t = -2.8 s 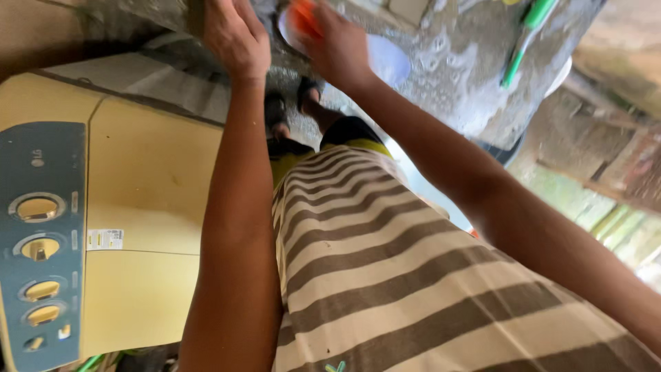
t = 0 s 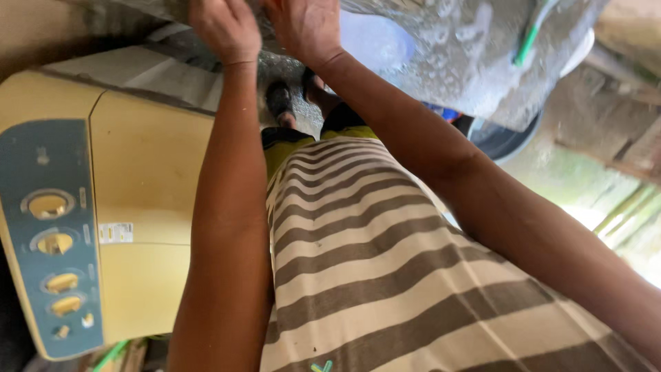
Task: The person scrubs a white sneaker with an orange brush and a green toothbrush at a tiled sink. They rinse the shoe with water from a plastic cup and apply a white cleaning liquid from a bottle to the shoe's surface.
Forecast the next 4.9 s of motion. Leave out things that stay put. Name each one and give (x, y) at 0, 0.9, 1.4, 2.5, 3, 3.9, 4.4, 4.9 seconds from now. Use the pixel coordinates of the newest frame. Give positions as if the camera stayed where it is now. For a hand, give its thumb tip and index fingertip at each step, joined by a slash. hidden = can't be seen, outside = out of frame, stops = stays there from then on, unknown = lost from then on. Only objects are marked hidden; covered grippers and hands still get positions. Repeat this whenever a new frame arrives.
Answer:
orange scrub brush: hidden (395, 3) (332, 32) outside (469, 42) (468, 83) (458, 49) (486, 51)
white insole: hidden (342, 32) (342, 32) (354, 36) (345, 42) (442, 80) (419, 79) (446, 76)
right hand: (285, 13)/(286, 2) (394, 10)/(405, 5) (332, 45)/(345, 29) (264, 4)/outside (455, 35)/(467, 46) (459, 85)/(472, 84) (407, 95)/(450, 47) (439, 98)/(471, 53)

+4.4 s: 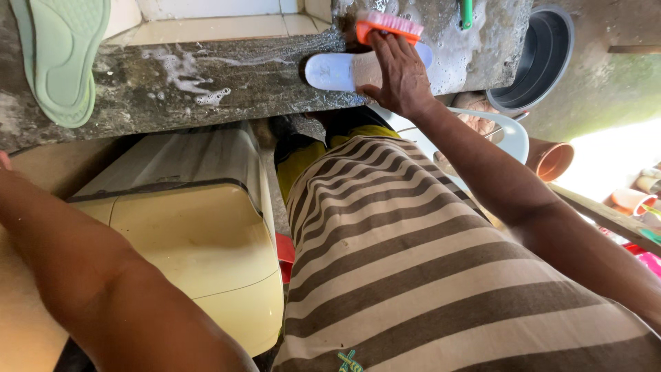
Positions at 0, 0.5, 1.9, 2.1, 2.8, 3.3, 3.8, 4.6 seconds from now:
orange scrub brush: (387, 30) (420, 16) (270, 84) (273, 90) (318, 58) (303, 70) (310, 90) (259, 56)
white insole: (367, 71) (398, 54) (420, 41) stops
white insole: outside outside (283, 79) (279, 80) (272, 88) (270, 87) (270, 78) (258, 78)
left hand: outside outside (228, 86)/(205, 72) (220, 84)/(204, 74) (220, 90)/(205, 84) (224, 88)/(208, 85) (211, 85)/(198, 83) (196, 85)/(182, 80)
right hand: (359, 92)/(378, 32) (394, 80)/(406, 25) (277, 100)/(276, 75) (285, 104)/(280, 81) (310, 71)/(315, 58) (299, 83)/(301, 69) (303, 107)/(303, 86) (266, 60)/(269, 46)

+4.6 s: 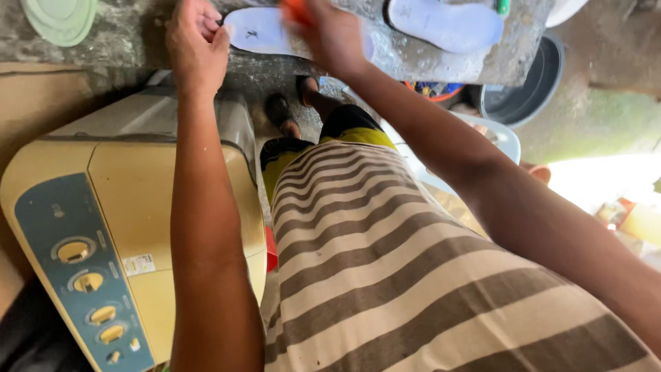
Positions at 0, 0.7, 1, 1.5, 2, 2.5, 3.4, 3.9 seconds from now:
orange scrub brush: (296, 11) (448, 51) (456, 55) (349, 69) (219, 34) (214, 28) (270, 43) (322, 54)
white insole: (292, 33) (320, 39) (340, 13) (297, 59) (291, 56) (291, 51) (296, 52) (296, 57)
left hand: (227, 27)/(214, 16) (362, 26)/(357, 15) outside (257, 58)/(221, 50) (243, 59)/(204, 52) (240, 50)/(201, 46) (253, 55)/(216, 46) (256, 58)/(220, 47)
right hand: (303, 17)/(309, 3) (452, 45)/(453, 49) (461, 39)/(462, 44) (351, 80)/(361, 67) (229, 49)/(239, 31) (241, 45)/(240, 24) (288, 63)/(294, 44) (317, 68)/(330, 54)

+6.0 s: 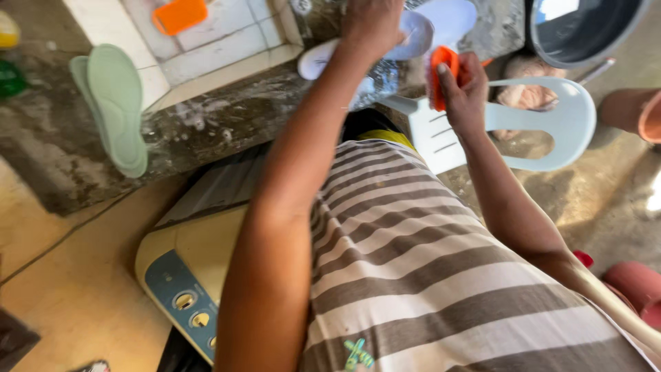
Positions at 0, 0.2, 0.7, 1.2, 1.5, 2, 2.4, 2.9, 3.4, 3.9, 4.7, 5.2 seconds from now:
orange scrub brush: (442, 76) (461, 83) (404, 44) (344, 57) (349, 18) (367, 47) stops
white insole: (444, 23) (455, 30) (226, 58) hidden hidden hidden hidden hidden hidden hidden hidden hidden
white insole: (367, 49) (386, 51) (180, 119) outside stops
yellow washing machine lid: (215, 258) (215, 258) (215, 258) (215, 258) (215, 258) (272, 257) (241, 296) (88, 326) stops
round white perforated inner lid: hidden hidden hidden hidden hidden hidden (252, 259) (241, 273) (158, 335) (149, 356) stops
white sneaker with blue markings: hidden hidden hidden hidden hidden hidden hidden hidden (213, 260) (218, 267) (225, 279) (249, 321)
left hand: (395, 10)/outside (399, 20)/(404, 8) (175, 119)/(168, 105) (131, 201)/(117, 200) (267, 252)/(281, 255) (328, 287)/(329, 270) outside/(293, 365) (283, 279)/(294, 258) (215, 295)/(207, 289) (227, 209)/(219, 207) (230, 304)/(204, 297) outside/(206, 360)
right hand: (447, 67)/(453, 71) (461, 67)/(465, 72) (401, 29)/(409, 28) (337, 46)/(340, 39) (344, 9)/outside (274, 113)/(267, 104) (290, 128)/(283, 123) (311, 153)/(307, 147) (306, 201)/(304, 196) (384, 210)/(380, 207) (360, 214)/(358, 209) (313, 212)/(300, 203)

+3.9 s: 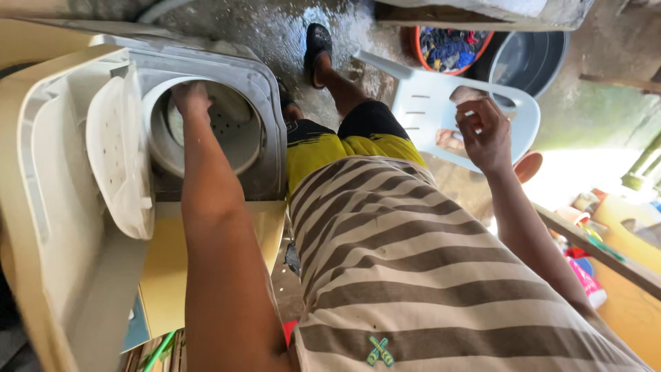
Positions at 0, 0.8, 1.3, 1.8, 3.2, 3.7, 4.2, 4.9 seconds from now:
white sneaker with blue markings: (199, 126) (207, 146) (315, 171) (495, 35) outside outside outside outside
left hand: (198, 76)/(184, 71) (200, 184)/(164, 158) (275, 254)/(235, 206) (500, 39)/outside outside outside outside outside
right hand: (461, 121)/(460, 116) (424, 121)/(423, 115) (437, 66)/(400, 62) (564, 59)/(490, 60) outside outside outside outside

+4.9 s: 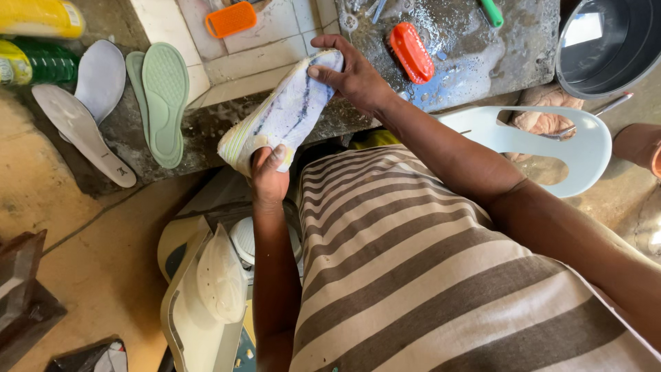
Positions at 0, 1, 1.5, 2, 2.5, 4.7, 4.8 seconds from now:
orange scrub brush: (411, 53) (411, 53) (411, 53) (404, 57) (428, 30) (464, 22) (464, 22)
white sneaker with blue markings: (283, 114) (273, 102) (271, 98) (268, 99) (264, 97) (134, 103) (137, 96)
left hand: (280, 150)/(279, 122) (211, 133)/(256, 108) (204, 116)/(252, 112) (197, 144)/(232, 141) (237, 150)/(231, 151) (157, 151)/(137, 143) (163, 151)/(136, 150)
right hand: (313, 72)/(315, 42) (360, 83)/(359, 61) (384, 90)/(385, 73) (405, 76)/(427, 42) (439, 50)/(454, 27) unknown

